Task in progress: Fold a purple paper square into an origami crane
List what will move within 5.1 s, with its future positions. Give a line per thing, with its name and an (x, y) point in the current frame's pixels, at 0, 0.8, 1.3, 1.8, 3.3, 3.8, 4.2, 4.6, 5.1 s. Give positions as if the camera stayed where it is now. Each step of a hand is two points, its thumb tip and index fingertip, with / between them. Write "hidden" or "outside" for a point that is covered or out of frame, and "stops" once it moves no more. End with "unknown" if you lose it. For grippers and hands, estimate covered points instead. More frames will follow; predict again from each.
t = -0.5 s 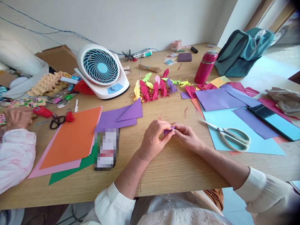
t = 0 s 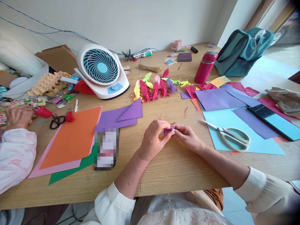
left hand: (172, 131)/(171, 130) (172, 131)/(171, 129) (172, 131)/(170, 129) (172, 132)/(170, 130) (174, 135)/(168, 135) (164, 134)/(167, 133) (166, 130)/(167, 131) (167, 130)/(167, 133) (164, 127)/(166, 129)

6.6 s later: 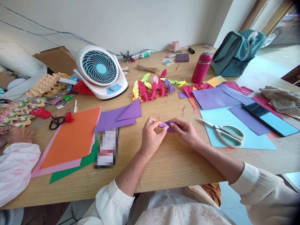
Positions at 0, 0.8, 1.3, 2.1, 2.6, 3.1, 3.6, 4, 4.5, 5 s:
left hand: (166, 126)/(166, 127) (166, 126)/(167, 128) (166, 127)/(166, 129) (164, 125)/(161, 127) (167, 128)/(166, 120) (171, 129)/(170, 124) (171, 129)/(171, 128) (171, 129)/(170, 128) (168, 127)/(167, 129) (169, 127)/(165, 131)
right hand: (169, 124)/(165, 126) (168, 125)/(164, 129) (168, 125)/(164, 129) (167, 130)/(163, 127) (166, 131)/(163, 129) (166, 132)/(163, 131) (168, 130)/(166, 132) stops

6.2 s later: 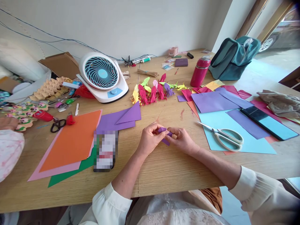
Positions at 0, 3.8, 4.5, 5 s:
small folded purple origami paper: (165, 135) (170, 126) (163, 130) (164, 133)
left hand: (168, 131)/(165, 133) (154, 113)/(152, 112) (165, 125)/(164, 128) (165, 124)/(163, 132)
right hand: (163, 135)/(169, 140) (169, 128)/(170, 129) (163, 136)/(163, 134) (163, 135)/(167, 138)

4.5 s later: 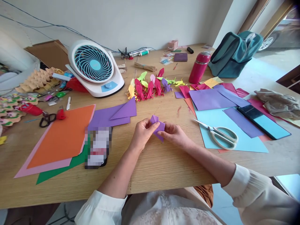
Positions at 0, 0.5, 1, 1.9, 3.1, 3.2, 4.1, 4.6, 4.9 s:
small folded purple origami paper: (158, 128) (159, 131) (160, 128) (160, 122) (157, 125) (157, 125) (158, 130) (159, 127) (156, 130)
left hand: (160, 122)/(159, 125) (160, 122)/(158, 129) (162, 123)/(161, 126) (157, 120)/(159, 122) (156, 123)/(157, 123) (156, 125)/(156, 122) (157, 123)/(157, 123) (157, 124)/(157, 124) (154, 120)/(156, 125)
right hand: (158, 133)/(158, 132) (157, 132)/(162, 135) (158, 130)/(164, 133) (161, 127)/(165, 128) (163, 127)/(161, 123) (163, 126)/(161, 122) (163, 131)/(159, 121) (161, 131)/(161, 126) (162, 136)/(160, 133)

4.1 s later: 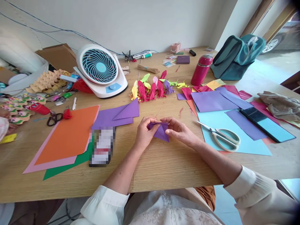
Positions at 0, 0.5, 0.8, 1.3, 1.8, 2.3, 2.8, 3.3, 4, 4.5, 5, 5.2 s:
small folded purple origami paper: (160, 131) (161, 128) (158, 130) (156, 137) (156, 148) (154, 152) (155, 152) (156, 149) (155, 145) (156, 142) stops
left hand: (159, 124)/(159, 124) (160, 124)/(160, 125) (157, 121)/(158, 126) (157, 120)/(161, 123) (167, 131)/(166, 126) (166, 137)/(169, 132) (166, 137)/(170, 134) (168, 140)/(170, 130) (165, 132)/(164, 131) (164, 133)/(167, 129) (165, 133)/(166, 130) (164, 132)/(166, 131)
right hand: (165, 131)/(161, 122) (163, 132)/(163, 127) (164, 136)/(162, 133) (166, 126)/(164, 127) (170, 129)/(168, 129) (170, 135)/(167, 137) (170, 134)/(169, 136) (169, 131)/(169, 133) (167, 129)/(168, 129) stops

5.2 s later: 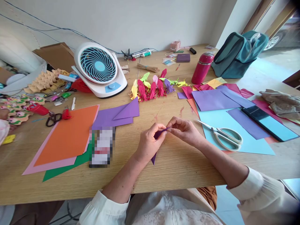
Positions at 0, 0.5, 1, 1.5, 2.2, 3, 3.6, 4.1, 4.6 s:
small folded purple origami paper: (156, 142) (157, 142) (157, 142) (157, 143) (159, 142) (159, 146) (160, 143) (164, 137) (164, 136)
left hand: (165, 132)/(167, 131) (165, 132)/(166, 132) (165, 132)/(169, 130) (165, 133)/(167, 130) (165, 131)/(167, 130) (167, 131)/(168, 132) (166, 131)/(167, 128) (162, 127)/(161, 126) (165, 128)/(164, 127)

